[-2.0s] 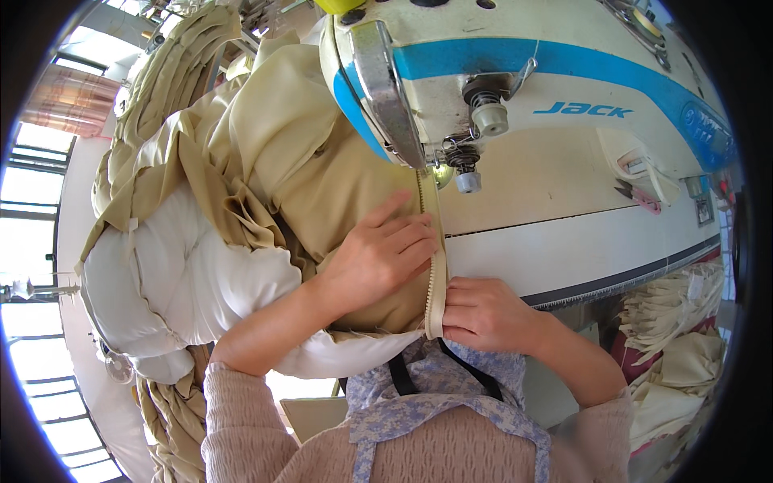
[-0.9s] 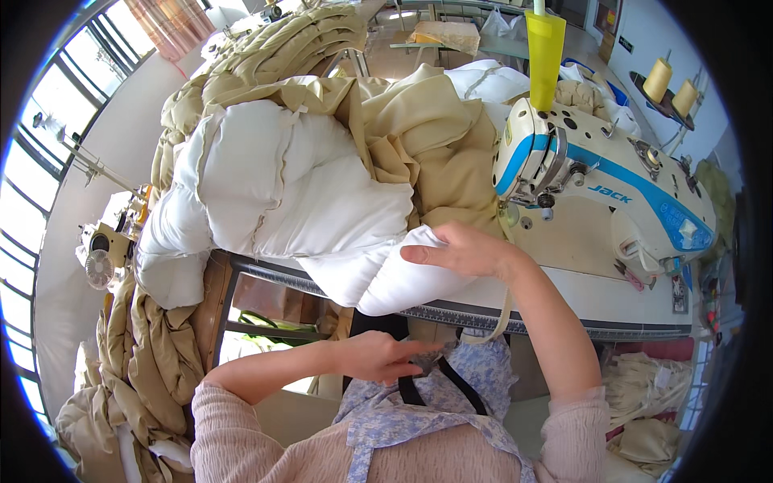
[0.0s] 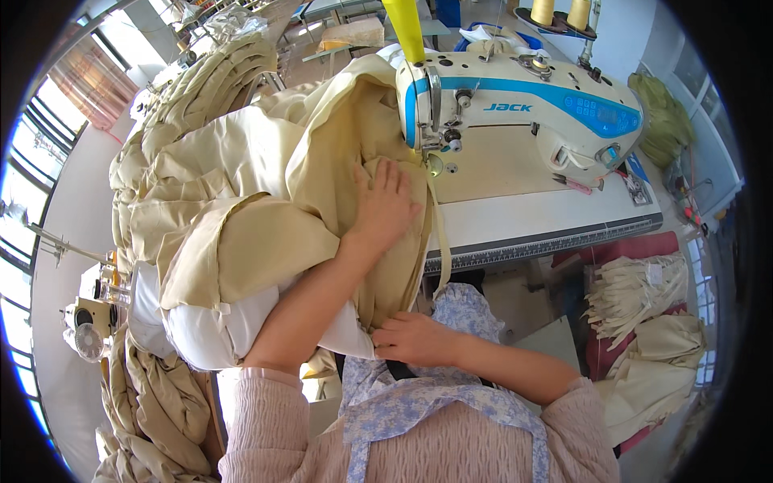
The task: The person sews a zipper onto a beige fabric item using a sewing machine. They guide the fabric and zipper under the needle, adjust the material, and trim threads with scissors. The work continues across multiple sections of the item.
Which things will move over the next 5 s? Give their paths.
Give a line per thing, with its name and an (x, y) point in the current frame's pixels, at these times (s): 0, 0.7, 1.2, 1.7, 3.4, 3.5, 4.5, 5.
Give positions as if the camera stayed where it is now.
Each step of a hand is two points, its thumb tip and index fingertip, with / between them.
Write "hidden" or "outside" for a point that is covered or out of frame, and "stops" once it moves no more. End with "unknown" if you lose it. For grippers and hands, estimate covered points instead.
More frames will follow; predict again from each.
beige garment with white padding: (296, 217) (299, 225) (309, 225) (319, 202) (320, 186) (320, 185) (322, 185) (328, 182)
beige zipper tape: (443, 238) (443, 238) (443, 238) (421, 237) (437, 226) (436, 225) (431, 233) (427, 228)
left hand: (403, 206)/(396, 176) (417, 254)/(426, 231) (416, 264)/(427, 235) (409, 220)/(422, 196) (419, 225)/(432, 210) (418, 220)/(430, 205) (413, 233)/(432, 218) (412, 231)/(428, 215)
right hand: (393, 352)/(383, 350) (397, 329)/(392, 327) (444, 297)/(443, 285) (445, 276)/(436, 255) (437, 272)/(427, 260) (437, 267)/(428, 255) (434, 281)/(429, 272) (435, 276)/(438, 270)

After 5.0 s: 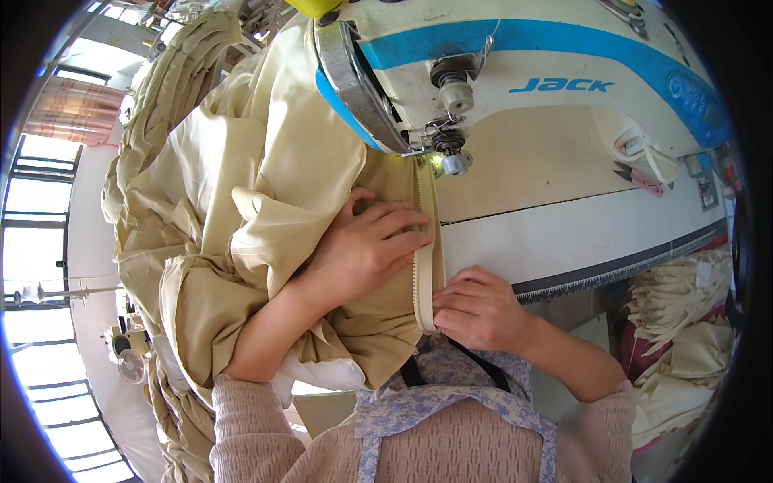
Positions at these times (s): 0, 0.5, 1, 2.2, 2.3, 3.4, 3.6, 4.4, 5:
beige garment with white padding: (278, 217) (278, 218) (266, 208) (255, 261) (242, 278) (291, 239) (289, 242) (270, 233) (275, 227)
beige zipper tape: (424, 256) (430, 253) (433, 243) (459, 262) (459, 262) (459, 262) (459, 262) (420, 289) (429, 264)
left hand: (405, 255)/(424, 236) (408, 258)/(425, 241) (411, 224)/(427, 208) (169, 356)/(162, 331) (120, 346)/(103, 318) (428, 292)/(432, 262) (432, 288)/(438, 256) (400, 235)/(418, 211) (412, 254)/(428, 238)
right hand: (436, 321)/(438, 317) (439, 318)/(441, 316) (443, 281)/(439, 278) (381, 395)/(366, 386) (396, 390)/(386, 382) (468, 344)/(474, 348) (486, 309)/(495, 302) (443, 302)/(428, 287) (443, 292)/(432, 279)

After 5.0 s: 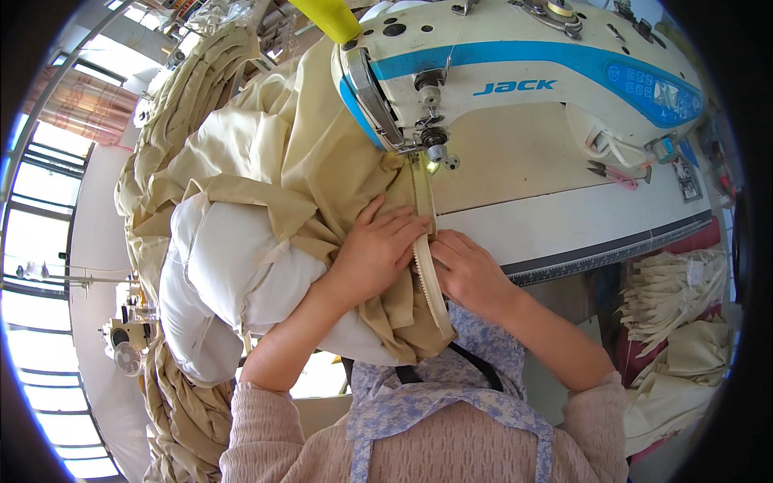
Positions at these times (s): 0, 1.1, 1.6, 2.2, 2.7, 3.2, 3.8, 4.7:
beige garment with white padding: (290, 215) (292, 212) (294, 199) (302, 203) (296, 199) (296, 193) (294, 194) (294, 181)
beige zipper tape: (423, 251) (428, 249) (428, 242) (430, 249) (433, 246) (430, 228) (427, 215) (426, 198)
left hand: (408, 246)/(423, 231) (414, 245)/(429, 227) (410, 220)/(423, 202) (412, 255)/(426, 233) (413, 250)/(426, 234) (413, 238)/(423, 220) (416, 234)/(424, 221) (415, 213)/(421, 200)
right hand: (436, 280)/(426, 267) (442, 310)/(439, 301) (441, 284)/(433, 272) (442, 309)/(436, 295) (446, 308)/(433, 293) (439, 297)/(428, 274) (440, 289)/(428, 274) (446, 269)/(437, 259)

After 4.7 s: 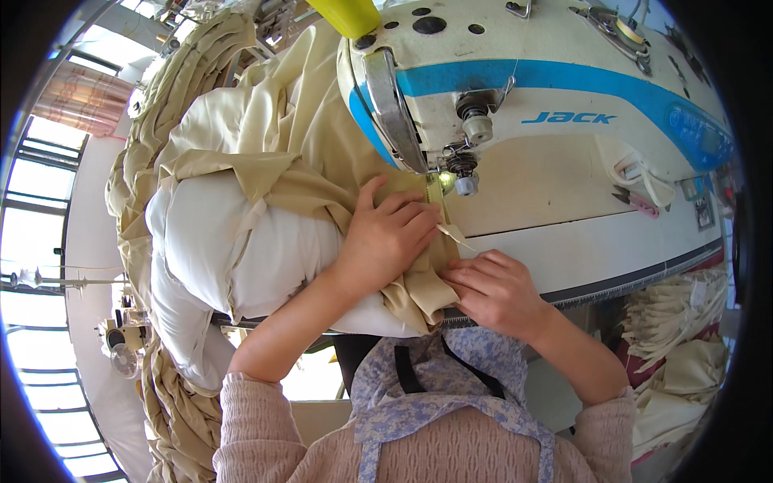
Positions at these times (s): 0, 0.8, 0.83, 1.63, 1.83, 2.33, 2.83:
beige garment with white padding: (290, 193) (281, 230) (281, 234) (278, 212) (274, 216) (288, 214) (284, 215)
beige zipper tape: (440, 217) (445, 228) (445, 228) (445, 228) (437, 218) (421, 206) (435, 207)
left hand: (425, 231)/(433, 218) (419, 342)/(413, 326) (427, 323)/(426, 301) (387, 240)/(403, 212) (428, 263)/(445, 240) (403, 234)/(417, 215) (426, 255)/(442, 238)
right hand: (457, 295)/(448, 285) (426, 355)/(423, 349) (427, 355)/(424, 350) (441, 315)/(432, 311) (446, 321)/(435, 315) (452, 299)/(440, 285) (453, 297)/(442, 285)

